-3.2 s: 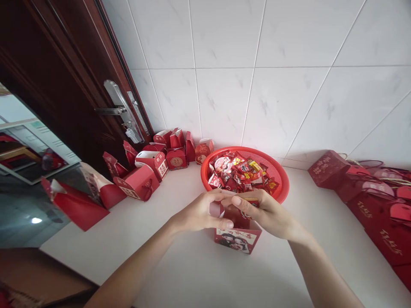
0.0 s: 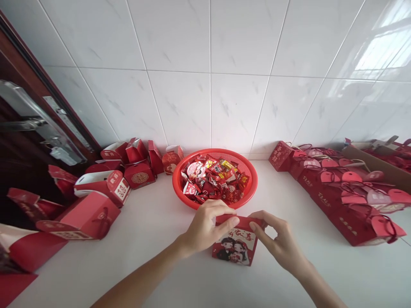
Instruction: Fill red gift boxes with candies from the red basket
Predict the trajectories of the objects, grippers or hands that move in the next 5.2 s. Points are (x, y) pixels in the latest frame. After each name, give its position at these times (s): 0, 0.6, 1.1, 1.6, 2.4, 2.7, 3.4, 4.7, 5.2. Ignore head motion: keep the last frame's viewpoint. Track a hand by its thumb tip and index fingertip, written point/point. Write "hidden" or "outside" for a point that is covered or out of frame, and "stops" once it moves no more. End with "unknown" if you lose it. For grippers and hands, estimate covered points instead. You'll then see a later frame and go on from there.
red gift box with cartoon couple: (235, 242) (238, 239) (305, 171) (296, 170) (293, 168) stops
left hand: (237, 217)/(238, 218) (235, 218)/(235, 209) (210, 195)/(214, 198) (211, 197)/(215, 201) (199, 190)/(206, 192) unknown
right hand: (250, 220)/(247, 227) (256, 223)/(253, 226) (314, 163)/(315, 163) (294, 165)/(314, 159) (217, 220)/(210, 206) (216, 226)/(211, 207) (214, 236)/(209, 236) stops

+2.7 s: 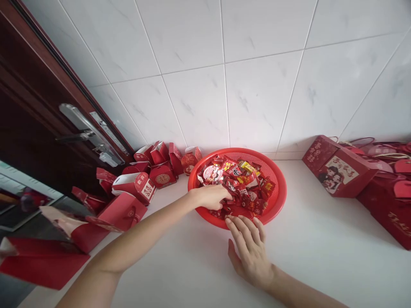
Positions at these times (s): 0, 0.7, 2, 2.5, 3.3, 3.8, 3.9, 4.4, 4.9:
small red and white wrapped candy: hidden hidden hidden (243, 202) (241, 189) stops
right hand: (233, 239)/(226, 219) (231, 249)/(225, 249) (231, 251)/(225, 254) (229, 249)/(225, 250) (249, 228)/(238, 223) (242, 183)/(246, 197) (241, 183)/(247, 198) (243, 185)/(247, 197) (244, 187)/(246, 199)

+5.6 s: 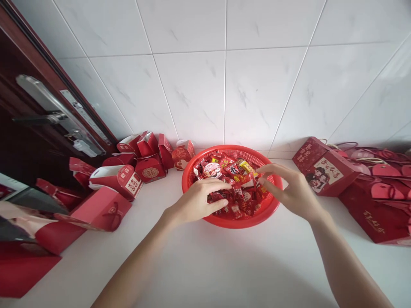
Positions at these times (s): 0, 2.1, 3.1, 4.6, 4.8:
left hand: (227, 200)/(234, 188) (249, 181)/(241, 185) (239, 176)/(238, 183) (233, 196)/(232, 170) (232, 194)/(233, 170)
right hand: (260, 179)/(255, 176) (259, 168)/(257, 169) (258, 179)/(257, 183) (257, 192)/(258, 177) (253, 193)/(254, 178)

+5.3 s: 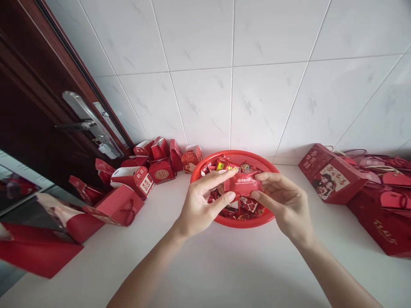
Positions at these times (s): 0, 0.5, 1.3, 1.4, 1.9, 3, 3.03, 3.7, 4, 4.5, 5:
pink-red candy packet with heart: (244, 183) (242, 185) (242, 188) (242, 188) (242, 192) (242, 190) (242, 190) (243, 184) (244, 186) stops
left hand: (235, 194)/(235, 170) (235, 195)/(235, 171) (233, 197)/(236, 181) (233, 198)/(236, 183) (231, 190)/(238, 190) (230, 188)/(237, 188) (229, 188)/(237, 188) (230, 188)/(234, 173) (231, 189)/(232, 170) (225, 185)/(230, 181) (229, 188)/(225, 171)
right hand: (253, 191)/(257, 178) (251, 193)/(253, 179) (254, 189)/(250, 188) (254, 189)/(249, 190) (254, 189)/(250, 193) (258, 191)/(253, 194) (258, 191)/(253, 194) (255, 193)/(256, 182) (254, 189)/(259, 178) (263, 195)/(258, 200) (265, 194)/(261, 200)

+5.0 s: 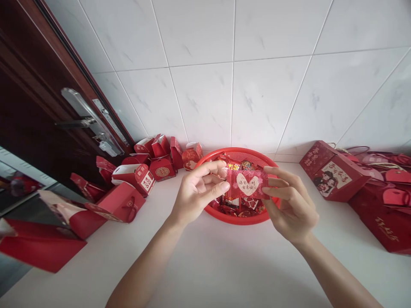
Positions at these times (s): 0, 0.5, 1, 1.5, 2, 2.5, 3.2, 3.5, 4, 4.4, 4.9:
pink-red candy packet with heart: (247, 184) (245, 184) (244, 184) (242, 186) (241, 188) (242, 189) (242, 190) (243, 187) (244, 186) (243, 191) (242, 193)
left hand: (230, 185)/(226, 168) (230, 185)/(227, 170) (231, 184)/(228, 171) (229, 181)/(227, 170) (227, 178)/(229, 173) (228, 178)/(231, 177) (235, 186)/(236, 185) (234, 188)/(239, 185) (234, 190)/(242, 186) (235, 193)/(245, 192) (233, 193)/(244, 193)
right hand: (266, 191)/(262, 196) (261, 191)/(261, 196) (260, 192)/(260, 194) (257, 193)/(258, 194) (253, 194)/(256, 196) (252, 194)/(255, 196) (251, 193)/(256, 192) (252, 192)/(252, 189) (251, 193)/(249, 188) (252, 194)/(245, 192) (252, 196)/(245, 193)

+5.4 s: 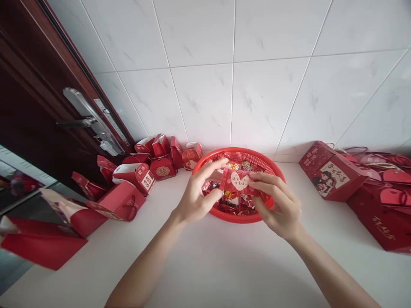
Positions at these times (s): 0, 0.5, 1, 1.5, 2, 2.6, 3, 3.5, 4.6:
pink-red candy packet with heart: (239, 181) (247, 202) stops
red gift box with cord handles: (119, 202) (119, 202) (117, 205) (140, 213) (189, 225) (206, 269) (222, 256) stops
left hand: (219, 187)/(228, 161) (152, 174)/(156, 172) (104, 193)/(112, 188) (135, 202)/(140, 190) (188, 210)/(187, 195) (200, 267)/(222, 228) (193, 259)/(217, 226) (198, 238)/(212, 222) (223, 174)/(225, 161)
right hand: (258, 191)/(247, 187) (245, 198)/(245, 206) (245, 199)/(245, 203) (245, 196)/(243, 197) (224, 223)/(215, 217) (209, 276)/(215, 275) (251, 259)/(248, 248) (247, 240)/(245, 236) (256, 178)/(252, 174)

